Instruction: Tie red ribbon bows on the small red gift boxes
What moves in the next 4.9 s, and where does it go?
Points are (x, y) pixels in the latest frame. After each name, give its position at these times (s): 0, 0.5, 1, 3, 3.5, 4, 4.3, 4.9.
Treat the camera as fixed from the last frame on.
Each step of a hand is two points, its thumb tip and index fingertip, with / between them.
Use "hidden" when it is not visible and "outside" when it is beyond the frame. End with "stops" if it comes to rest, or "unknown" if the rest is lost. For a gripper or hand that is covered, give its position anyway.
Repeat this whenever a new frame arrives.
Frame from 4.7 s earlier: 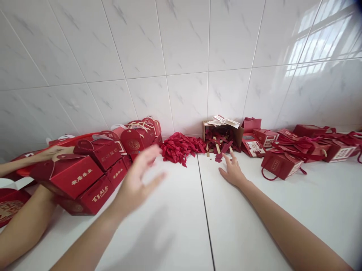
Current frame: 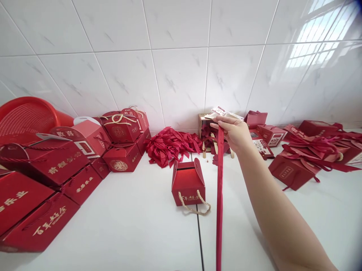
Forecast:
red gift box with gold rope handles: (188, 184) (188, 184) (188, 184) (192, 188) (195, 189) (197, 196) (197, 190) (198, 187)
red satin ribbon: (220, 192) (224, 194) (270, 166) (223, 183) (216, 198) (217, 208) (217, 197) (199, 174)
right hand: (218, 123)/(217, 118) (227, 121)/(229, 114) (312, 83)/(312, 89) (237, 124)/(232, 132) (190, 161)/(194, 170) (185, 172)/(189, 179) (195, 161)/(194, 160) (209, 178)/(221, 175)

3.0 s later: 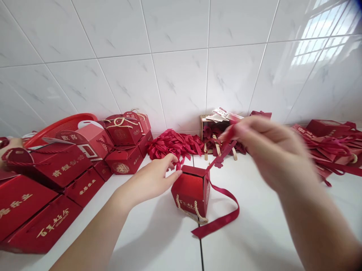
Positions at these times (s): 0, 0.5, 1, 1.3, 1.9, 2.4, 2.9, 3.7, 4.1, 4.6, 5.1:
red gift box with gold rope handles: (192, 192) (195, 194) (197, 201) (196, 195) (198, 191) (199, 190) (198, 190) (197, 190) (195, 193) (194, 195) (194, 215)
red satin ribbon: (222, 190) (216, 204) (218, 214) (218, 203) (199, 177) (209, 168) (203, 176) (215, 168) (209, 163) (213, 160) (219, 173)
left hand: (182, 169)/(180, 167) (180, 168)/(178, 178) (181, 171)/(180, 183) (153, 160)/(152, 166) (188, 175)/(181, 180) (185, 166)/(179, 168) (190, 175)/(178, 179) (169, 180)/(174, 176) (168, 141)/(177, 147) (148, 131)/(157, 131) (134, 129)/(143, 129)
right hand: (236, 127)/(230, 135) (189, 165)/(193, 173) (185, 176)/(189, 182) (195, 164)/(193, 163) (210, 181)/(222, 178) (220, 165)/(224, 169) (220, 178)/(230, 177) (219, 183)/(217, 159) (227, 126)/(218, 132) (246, 120)/(238, 118) (268, 114)/(262, 110)

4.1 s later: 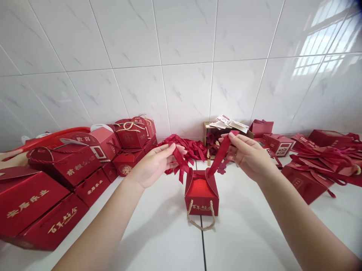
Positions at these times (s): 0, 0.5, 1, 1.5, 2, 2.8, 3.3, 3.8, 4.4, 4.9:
red gift box with gold rope handles: (201, 194) (201, 195) (204, 210) (201, 218) (200, 217) (202, 229) (203, 224) (207, 221) (205, 225) (214, 243)
red satin ribbon: (214, 167) (218, 163) (225, 175) (200, 163) (197, 183) (205, 169) (201, 201) (205, 203) (204, 206) (206, 212)
left hand: (177, 145)/(184, 151) (161, 135)/(167, 135) (151, 134)/(159, 134) (198, 171)/(202, 181) (190, 169)/(181, 186) (176, 176)/(174, 175) (152, 211)/(147, 211) (198, 208)/(186, 211) (182, 230)/(179, 224) (197, 215)/(203, 229)
right hand: (231, 133)/(222, 138) (249, 128)/(242, 126) (269, 124)/(263, 121) (205, 180)/(196, 172) (221, 174)/(202, 182) (247, 156)/(249, 170) (259, 188)/(257, 184) (216, 193)/(214, 180) (237, 210)/(252, 220) (203, 216)/(206, 222)

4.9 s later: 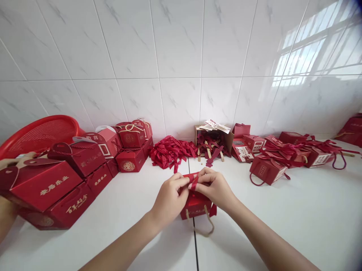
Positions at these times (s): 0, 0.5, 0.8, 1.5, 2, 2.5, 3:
red gift box with gold rope handles: (197, 201) (194, 206) (194, 208) (190, 205) (189, 209) (242, 184) (265, 161)
red satin ribbon: (193, 183) (193, 183) (190, 184) (187, 189) (185, 194) (240, 171) hidden
left hand: (187, 185)/(190, 193) (186, 189)/(193, 198) (186, 188)/(190, 195) (177, 187)/(170, 195) (175, 190)/(175, 197) (171, 179)/(172, 169) (172, 176)/(171, 165)
right hand: (191, 184)/(193, 189) (198, 194)/(201, 190) (195, 194)/(196, 192) (207, 185)/(207, 181) (196, 216)/(187, 190) (237, 175)/(240, 164) (258, 153)/(259, 146)

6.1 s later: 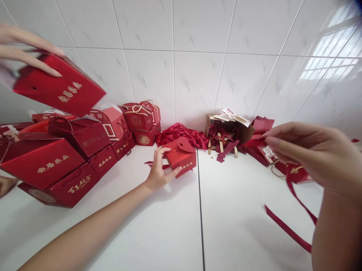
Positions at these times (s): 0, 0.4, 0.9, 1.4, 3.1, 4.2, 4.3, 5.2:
small red gift box without handles: (181, 157) (200, 182) (201, 184) (200, 187) (206, 185) (214, 192) stops
red satin ribbon: (300, 202) (248, 216) (246, 211) (251, 207) hidden (226, 180) (226, 181) (224, 184)
left hand: (178, 167)/(169, 151) (194, 196)/(190, 165) (195, 199)/(192, 164) (199, 179)/(200, 172) (198, 165)/(196, 162) (201, 174)/(201, 164) (202, 176)/(202, 166) (201, 164)/(196, 171)
right hand: (260, 148)/(257, 145) (220, 163)/(219, 166) (213, 169)/(216, 173) (217, 171)/(211, 175) unknown

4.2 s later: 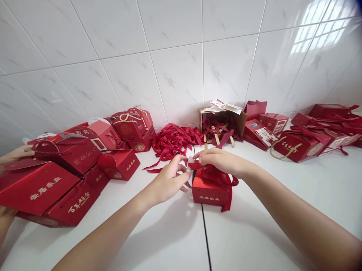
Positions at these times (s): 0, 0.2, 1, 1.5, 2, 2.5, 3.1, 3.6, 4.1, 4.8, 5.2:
small red gift box without handles: (211, 187) (212, 188) (212, 187) (212, 190) (211, 187) (212, 188) (212, 190) (212, 190) (209, 187) (203, 205) (202, 202)
red satin ribbon: (218, 174) (218, 175) (216, 178) (215, 181) (219, 178) (217, 178) (220, 188) (221, 189) (197, 169) (215, 181) (210, 184)
left hand: (192, 172)/(192, 162) (193, 174)/(193, 164) (191, 162)/(188, 170) (193, 162)/(193, 172) (185, 164)/(184, 171) (187, 162)/(185, 170) (186, 163)/(186, 170) (180, 168)/(181, 171) (179, 164)/(178, 157) (177, 185)/(169, 194) (168, 196)/(165, 204)

